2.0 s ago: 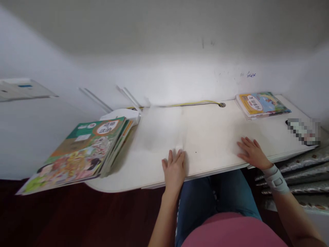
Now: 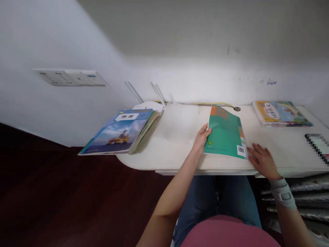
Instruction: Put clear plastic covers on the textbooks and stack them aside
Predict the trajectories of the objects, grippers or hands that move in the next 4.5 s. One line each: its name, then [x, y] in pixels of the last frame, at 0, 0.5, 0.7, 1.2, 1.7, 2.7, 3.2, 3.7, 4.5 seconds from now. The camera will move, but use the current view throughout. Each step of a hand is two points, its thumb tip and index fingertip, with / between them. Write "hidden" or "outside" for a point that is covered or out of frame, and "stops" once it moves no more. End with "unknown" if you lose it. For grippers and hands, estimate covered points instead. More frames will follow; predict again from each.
green illustrated textbook: [225, 134] [224, 138] [223, 138] [217, 137] [212, 137] [212, 134] [210, 138] [210, 136] [209, 135]
clear plastic book cover: [226, 139] [226, 139] [226, 139] [226, 139] [226, 139] [215, 137] [214, 140] stops
left hand: [213, 128]/[214, 124] [209, 136]/[210, 133] [207, 137]/[206, 133] [201, 135]/[198, 133] [195, 135]/[191, 131] [193, 119]/[195, 115] [194, 132]/[196, 128] [187, 148]/[185, 139] [185, 150]/[190, 145]
right hand: [250, 156]/[248, 149] [250, 157]/[247, 149] [250, 157]/[247, 149] [249, 157]/[247, 148] [230, 154]/[229, 145] [221, 162]/[221, 145] [221, 162]/[219, 147] [222, 159]/[219, 147] [202, 156]/[202, 157]

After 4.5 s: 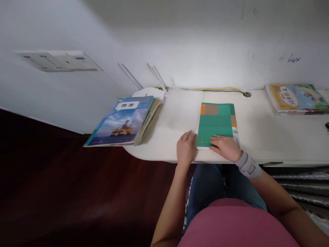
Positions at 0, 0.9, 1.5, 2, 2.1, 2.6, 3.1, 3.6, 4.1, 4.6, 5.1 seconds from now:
green illustrated textbook: [217, 125] [225, 126] [225, 126] [226, 126] [227, 126] [228, 127] [229, 125] [228, 126] stops
left hand: [192, 140]/[196, 135] [247, 140]/[259, 132] [257, 150]/[257, 141] [257, 149]/[258, 142] [257, 149]/[258, 142] [261, 152]/[260, 142] [255, 122]/[254, 115] [254, 121]/[250, 112] [255, 127]/[248, 113] [249, 139]/[244, 124] [249, 141]/[244, 130]
right hand: [210, 147]/[210, 147] [253, 144]/[251, 138] [259, 148]/[260, 137] [258, 148]/[261, 136] unknown

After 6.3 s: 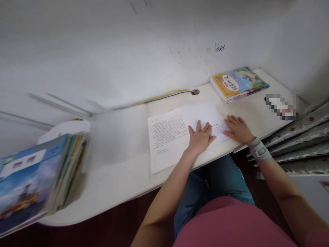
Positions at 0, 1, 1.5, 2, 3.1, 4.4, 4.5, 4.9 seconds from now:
green illustrated textbook: [185, 134] [188, 131] [187, 130] [188, 133] [191, 132] [181, 134] [183, 131] [208, 128]
clear plastic book cover: [187, 135] [187, 135] [187, 132] [190, 135] [192, 134] [142, 144] [149, 136] [148, 145]
left hand: [215, 136]/[211, 126] [189, 137]/[180, 126] [165, 147]/[155, 140] [162, 148]/[154, 141] [161, 148]/[154, 142] [135, 119]/[135, 123] [149, 105]/[149, 110] [126, 131]/[129, 130]
right hand: [223, 132]/[225, 121] [224, 133]/[222, 123] [200, 144]/[199, 135] [202, 144]/[202, 133] [206, 143]/[206, 132] [190, 138]/[186, 127] [202, 115]/[188, 113] [220, 120]/[214, 120]

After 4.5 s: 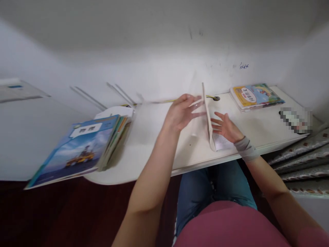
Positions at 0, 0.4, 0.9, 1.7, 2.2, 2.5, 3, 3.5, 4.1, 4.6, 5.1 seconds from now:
green illustrated textbook: [210, 123] [226, 128] [226, 128] [227, 127] [223, 129] [221, 129] [221, 129] [222, 129] [217, 130] [221, 131] [221, 133]
clear plastic book cover: [195, 117] [184, 128] [194, 135] [197, 135] [193, 134] [190, 133] [190, 132] [191, 134] [191, 134] [191, 134] [191, 137]
left hand: [196, 98]/[193, 102] [170, 116]/[170, 117] [172, 136]/[165, 123] [218, 141]/[211, 131] unknown
right hand: [226, 113]/[212, 112] [238, 122]/[232, 123] [241, 127]/[241, 121] [246, 124]/[242, 125] [212, 138]/[206, 129] [201, 143]/[198, 135] [202, 141]/[201, 134] [202, 141]/[200, 134] [195, 142]/[192, 134] [195, 119]/[197, 111] [193, 120]/[197, 115]

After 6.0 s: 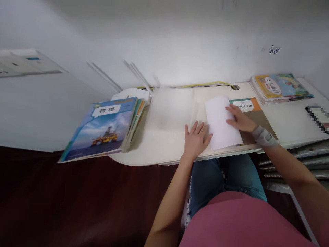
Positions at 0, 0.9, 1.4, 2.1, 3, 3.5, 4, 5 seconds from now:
clear plastic book cover: [211, 124] [211, 125] [209, 126] [209, 127] [209, 126] [209, 127] [210, 127] [236, 122]
left hand: [211, 135]/[208, 126] [187, 136]/[188, 129] [183, 136]/[185, 131] [183, 137]/[184, 132] [182, 138]/[183, 132] [182, 138]/[185, 133] [183, 138]/[185, 132] [227, 125]/[219, 112]
right hand: [226, 120]/[224, 107] [225, 136]/[224, 120] [218, 119]/[220, 106] [224, 114]/[222, 105] [220, 126]/[218, 111] [217, 122]/[218, 111] [216, 122]/[216, 113] [257, 130]/[258, 121]

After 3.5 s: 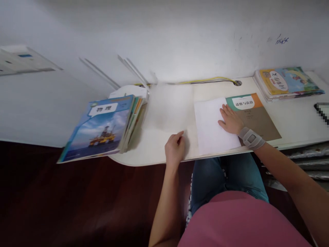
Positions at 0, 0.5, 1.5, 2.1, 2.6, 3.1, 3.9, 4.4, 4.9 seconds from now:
green illustrated textbook: [235, 122] [234, 123] [240, 123] [239, 121] [234, 124] [234, 123] [230, 121] [228, 120] [231, 120]
clear plastic book cover: [209, 126] [211, 126] [238, 121] [240, 118] [234, 124] [234, 123] [230, 121] [228, 120] [231, 120]
left hand: [182, 138]/[184, 132] [183, 138]/[184, 131] [228, 125]/[220, 111] [215, 102]/[214, 111] [215, 106]/[211, 104] [210, 100]/[209, 100] [235, 116]/[230, 104] [226, 111]/[220, 104] [216, 113]/[210, 104]
right hand: [218, 121]/[219, 109] [217, 121]/[217, 111] [261, 130]/[261, 119] [271, 116]/[264, 119] [262, 110]/[263, 103] [255, 106]/[252, 99] [226, 106]/[226, 100] [231, 110]/[231, 103] [217, 112]/[218, 104]

